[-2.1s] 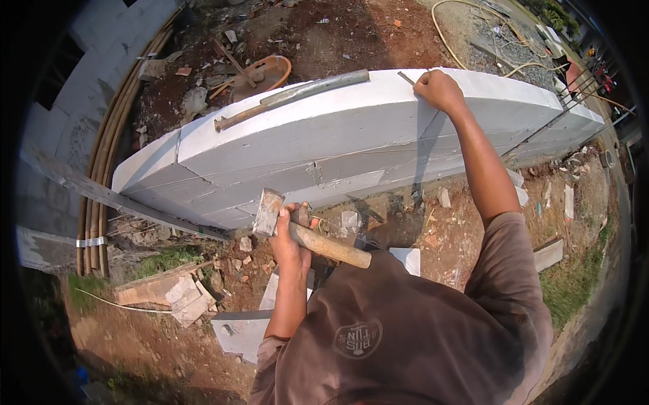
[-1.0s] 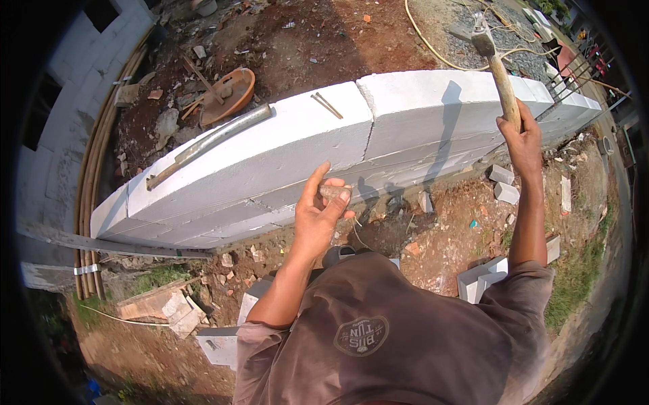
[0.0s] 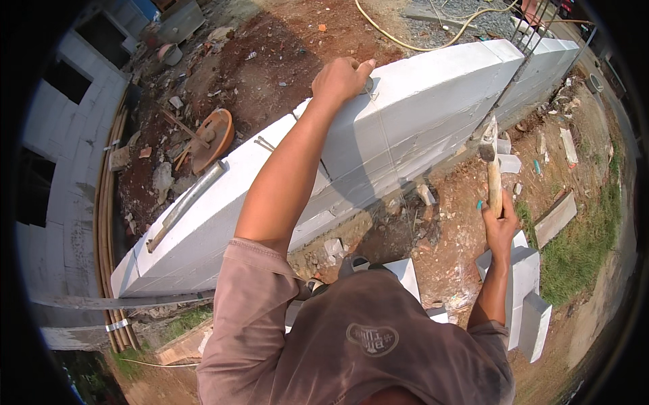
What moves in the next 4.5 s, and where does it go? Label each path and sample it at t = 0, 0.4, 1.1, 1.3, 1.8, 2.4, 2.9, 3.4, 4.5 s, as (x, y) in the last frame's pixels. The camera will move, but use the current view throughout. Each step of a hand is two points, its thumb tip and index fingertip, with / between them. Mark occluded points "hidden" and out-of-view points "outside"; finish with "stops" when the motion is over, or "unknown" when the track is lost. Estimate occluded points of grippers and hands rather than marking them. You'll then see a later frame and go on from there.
wooden-handled hatchet hammer: (493, 170) (462, 116) (440, 64) (450, 66) (430, 81) (430, 81) (430, 81) hidden hidden
left hand: (369, 65)/(354, 69) (234, 131)/(237, 126) (300, 312)/(306, 305) (296, 316)/(303, 308) (280, 321)/(288, 313) (249, 338)/(250, 337) (236, 334)/(243, 335) (239, 350)/(247, 349) (217, 351)/(224, 352)
right hand: (488, 208)/(497, 187) (472, 156)/(476, 137) (488, 73)/(469, 63) (489, 72)/(473, 58) (443, 16)/(439, 3) (239, 112)/(240, 94) (201, 148)/(203, 138) (175, 149)/(173, 142) (78, 286)/(78, 268)

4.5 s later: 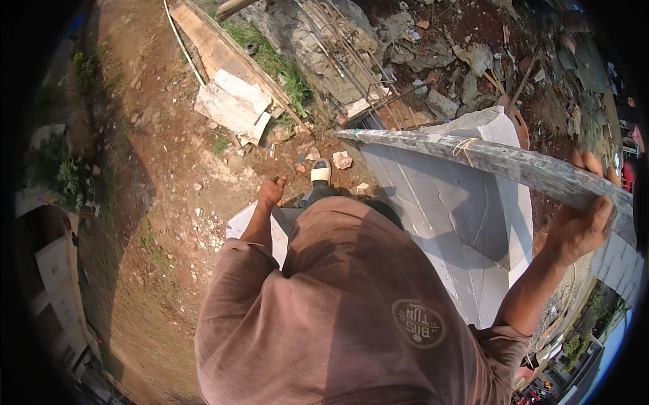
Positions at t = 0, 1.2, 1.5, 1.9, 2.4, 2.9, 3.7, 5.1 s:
long metal straightedge: (487, 155) (471, 124) (475, 125) (497, 133) (492, 126) (460, 109) (424, 77) (382, 153)
left hand: (284, 178)/(281, 182) (294, 181)/(291, 185) (248, 193)/(250, 202) (215, 149)/(217, 152) (388, 118)/(406, 88) (434, 139)/(438, 128) (400, 119)/(414, 92) (337, 141)/(337, 141)
right hand: (605, 199)/(604, 162) (619, 143)/(615, 104) (619, 146)/(616, 129) (613, 131)/(614, 133) (596, 99)/(583, 92) (412, 303)/(422, 295) (315, 182)/(312, 179) (354, 145)/(357, 147)

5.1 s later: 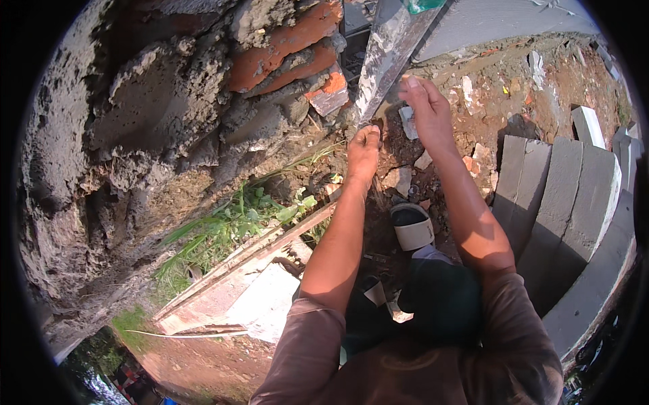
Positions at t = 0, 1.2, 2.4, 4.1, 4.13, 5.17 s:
long metal straightedge: (390, 51) (429, 20) (460, 5) hidden hidden hidden
right hand: (407, 81)/(404, 79) (380, 33)/(403, 19) outside unknown

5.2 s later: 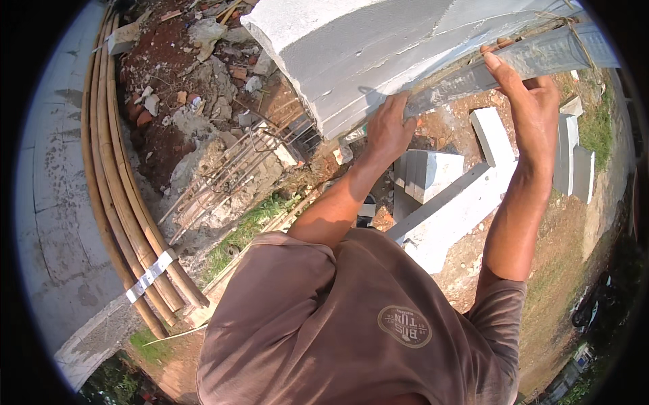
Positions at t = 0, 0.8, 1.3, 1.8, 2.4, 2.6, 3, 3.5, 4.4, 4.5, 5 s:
long metal straightedge: (487, 71) (431, 66) (477, 90) (469, 63) (461, 27) (458, 13) outside outside outside outside (495, 1)
thin tie string: (578, 40) (522, 21) (550, 70) (511, 37) (467, 10) (454, 26) (425, 54) (410, 35) (417, 36) (425, 39) hidden
left hand: (413, 118)/(403, 93) (379, 116)/(368, 93) (401, 152)/(392, 126) (304, 197)/(297, 188) (342, 158)/(331, 150) (368, 133)/(355, 126) (445, 62)/(416, 23) (422, 39)/(408, 26) (433, 44)/(417, 24) (439, 48)/(423, 24) (466, 49)/(449, 24)
right hand: (486, 55)/(487, 49) (409, 57)/(421, 48) (450, 87)/(458, 84) (483, 54)/(489, 42) (446, 38)/(461, 38) (446, 40)/(453, 39) (424, 59)/(433, 48) (445, 128)/(447, 121) (471, 90)/(464, 85) (482, 52)/(470, 46) (478, 73)/(470, 52)

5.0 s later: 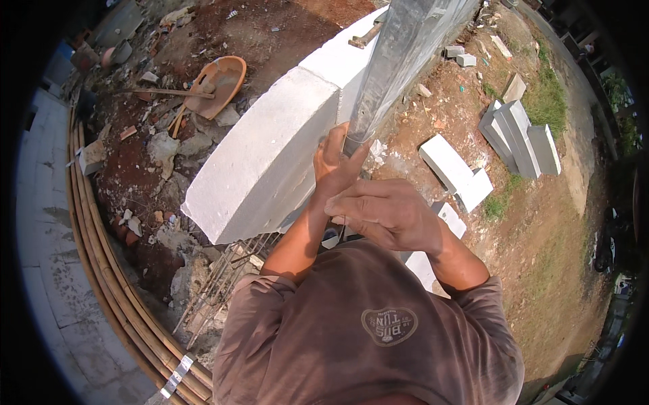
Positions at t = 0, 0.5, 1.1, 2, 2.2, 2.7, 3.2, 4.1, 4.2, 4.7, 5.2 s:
long metal straightedge: (385, 76) (452, 73) (412, 72) (495, 64) (487, 41) (454, 62) (476, 52) (251, 89) (249, 80) (289, 100) (295, 66)
thin tie string: hidden hidden (386, 137) (411, 52) (410, 58) (413, 67) (393, 78) hidden hidden hidden hidden
left hand: (368, 146)/(348, 126) (392, 144)/(368, 118) (390, 141)/(383, 119) (426, 127)/(405, 101) (419, 120)/(408, 99) (418, 115)/(403, 94) (412, 126)/(400, 101) (341, 147)/(328, 131) (342, 142)/(327, 126) (337, 140)/(323, 128) (339, 141)/(322, 125)
right hand: (352, 216)/(340, 204) (342, 152)/(338, 135) (406, 128)/(399, 136) outside outside/(414, 3) outside/(428, 6) (395, 83)/(397, 92) (443, 147)/(442, 152) (429, 191)/(431, 196) (408, 251)/(409, 254) (407, 237)/(406, 240)

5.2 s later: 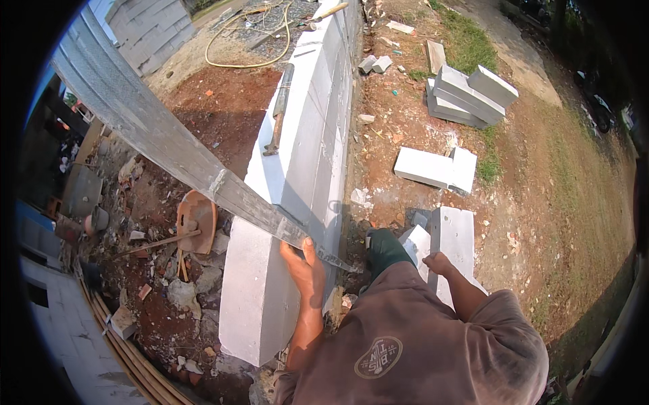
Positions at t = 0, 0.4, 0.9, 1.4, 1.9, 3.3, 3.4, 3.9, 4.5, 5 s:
wooden-handled hatchet hammer: (329, 13) (329, 13) (329, 13) (329, 13) (329, 13) (320, 14) (324, 10) (341, 24) (286, 180) (272, 243)
long metal straightedge: (238, 200) (212, 226) (288, 298) (285, 292) (284, 290) (279, 294) (280, 287) (257, 281) (223, 317) (203, 324)
long steel nail: (304, 52) (304, 52) (304, 52) (302, 51) (298, 43) hidden hidden hidden (256, 194) hidden
left hand: (308, 239)/(288, 232) (310, 244)/(284, 243) (304, 273)/(284, 288) (300, 268)/(286, 289) (299, 266)/(290, 285) (294, 270)/(289, 294) (295, 264)/(292, 286) (269, 270)/(261, 305) (285, 273)/(260, 264) (258, 276)/(263, 265)
right hand: (424, 260)/(426, 263) (373, 120)/(375, 128) (323, 29)/(323, 28) (309, 58)/(309, 59) (307, 47)/(307, 50) (329, 19)/(327, 16) (333, 15)/(330, 11) (347, 29)/(334, 28) (276, 184)/(283, 198) (275, 248)/(280, 255)

